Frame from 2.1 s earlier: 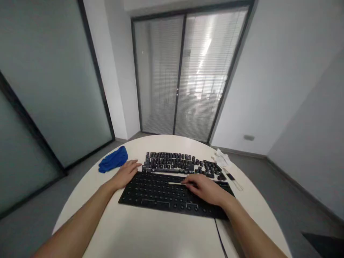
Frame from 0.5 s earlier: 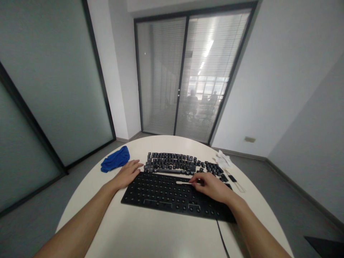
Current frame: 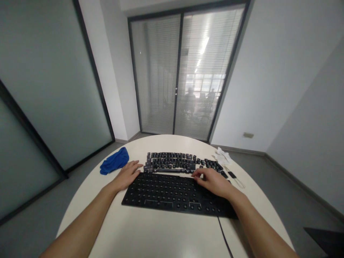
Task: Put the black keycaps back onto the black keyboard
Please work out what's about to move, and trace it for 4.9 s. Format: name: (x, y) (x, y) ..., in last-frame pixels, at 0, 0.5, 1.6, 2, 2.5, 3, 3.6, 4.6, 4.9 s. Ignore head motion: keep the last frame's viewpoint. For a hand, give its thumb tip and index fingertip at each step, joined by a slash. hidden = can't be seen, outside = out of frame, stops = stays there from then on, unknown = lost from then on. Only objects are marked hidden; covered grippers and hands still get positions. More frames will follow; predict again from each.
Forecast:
small white cleaning brush: (187, 177) (186, 181) (187, 191) (184, 201) (192, 178) (192, 179) (190, 187) (191, 197) (195, 187)
right hand: (196, 178)/(193, 178) (197, 184)/(194, 185) (200, 193)/(198, 194) (197, 202)/(193, 202) (200, 182)/(200, 184) (201, 183)/(201, 184) (202, 190)/(201, 191) (204, 198)/(201, 200) (206, 190)/(204, 191)

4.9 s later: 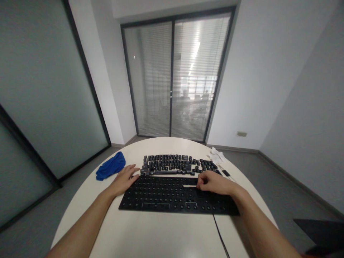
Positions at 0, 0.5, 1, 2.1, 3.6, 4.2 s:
black keyboard without keycaps: (176, 195) (176, 195) (176, 195) (176, 195) (167, 197) (166, 197)
small white cleaning brush: (191, 186) (193, 179) (194, 182) (195, 204) (200, 183) (196, 192)
right hand: (201, 188)/(200, 190) (201, 181)/(202, 183) (204, 185)/(205, 186) (207, 204)/(206, 205) (202, 185)/(197, 183) (203, 193)/(198, 192)

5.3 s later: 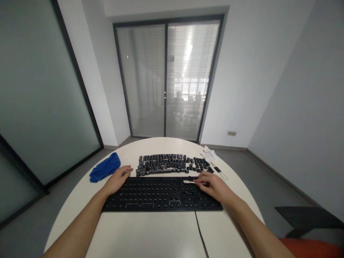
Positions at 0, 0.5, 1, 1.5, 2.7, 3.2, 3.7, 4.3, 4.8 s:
small white cleaning brush: (191, 182) (192, 186) (194, 178) (196, 187) (195, 199) (200, 200) (201, 184) (201, 183) (202, 187)
right hand: (199, 184)/(193, 183) (199, 187)/(195, 187) (200, 180)/(196, 180) (204, 187)/(200, 189) (199, 197)/(202, 200) (202, 197)/(209, 200) (204, 182)/(209, 187) (204, 182)/(209, 187) (204, 186)/(210, 189)

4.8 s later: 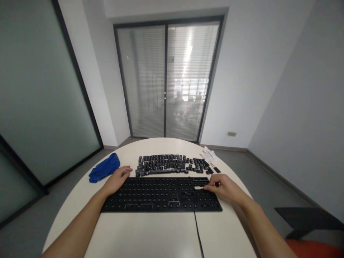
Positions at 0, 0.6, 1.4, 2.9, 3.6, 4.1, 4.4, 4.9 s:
small white cleaning brush: (202, 188) (203, 193) (199, 197) (199, 185) (201, 191) (203, 199) (203, 197) (202, 181)
right hand: (204, 186)/(210, 190) (205, 191)/(214, 194) (202, 196)/(209, 199) (203, 185)/(204, 189) (205, 191)/(209, 195) (207, 199)/(214, 201) (207, 196)/(214, 199) (206, 182)/(206, 184)

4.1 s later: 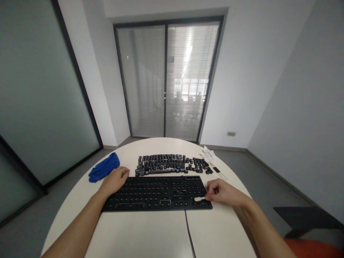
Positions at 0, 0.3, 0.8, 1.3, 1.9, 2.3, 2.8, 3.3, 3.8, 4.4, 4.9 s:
small white cleaning brush: (202, 199) (202, 197) (201, 181) (200, 182) (200, 182) (202, 183) (204, 189) (205, 193) (206, 200) (205, 183) (205, 182)
right hand: (206, 198)/(213, 201) (206, 196)/(213, 199) (205, 182)/(205, 184) (205, 183)/(199, 183) (203, 183)/(197, 182) (206, 186)/(198, 184) (208, 190)/(201, 190) (208, 195)/(204, 197) (209, 202)/(208, 204) (205, 182)/(204, 184) (204, 182)/(202, 182)

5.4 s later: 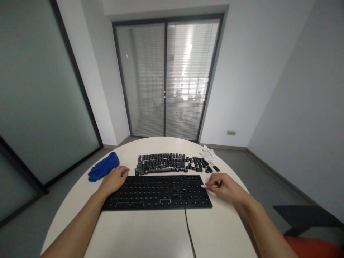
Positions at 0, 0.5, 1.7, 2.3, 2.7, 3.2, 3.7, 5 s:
black keyboard without keycaps: (153, 192) (153, 192) (153, 193) (171, 199) (175, 200) (176, 199) (177, 198) (185, 196)
small white cleaning brush: (207, 186) (207, 187) (200, 182) (196, 184) (195, 182) (195, 181) (194, 180) (173, 171)
left hand: (127, 172)/(129, 171) (127, 172)/(128, 171) (125, 172)/(128, 169) (145, 182)/(144, 172) (148, 187)/(149, 176) (150, 185)/(150, 177) (151, 185)/(149, 177) (154, 184)/(157, 176)
right hand: (207, 187)/(208, 189) (206, 187)/(208, 191) (200, 183)/(198, 184) (197, 184)/(195, 186) (196, 182)/(193, 183) (196, 182)/(193, 183) (195, 180)/(194, 183) (177, 171)/(173, 171)

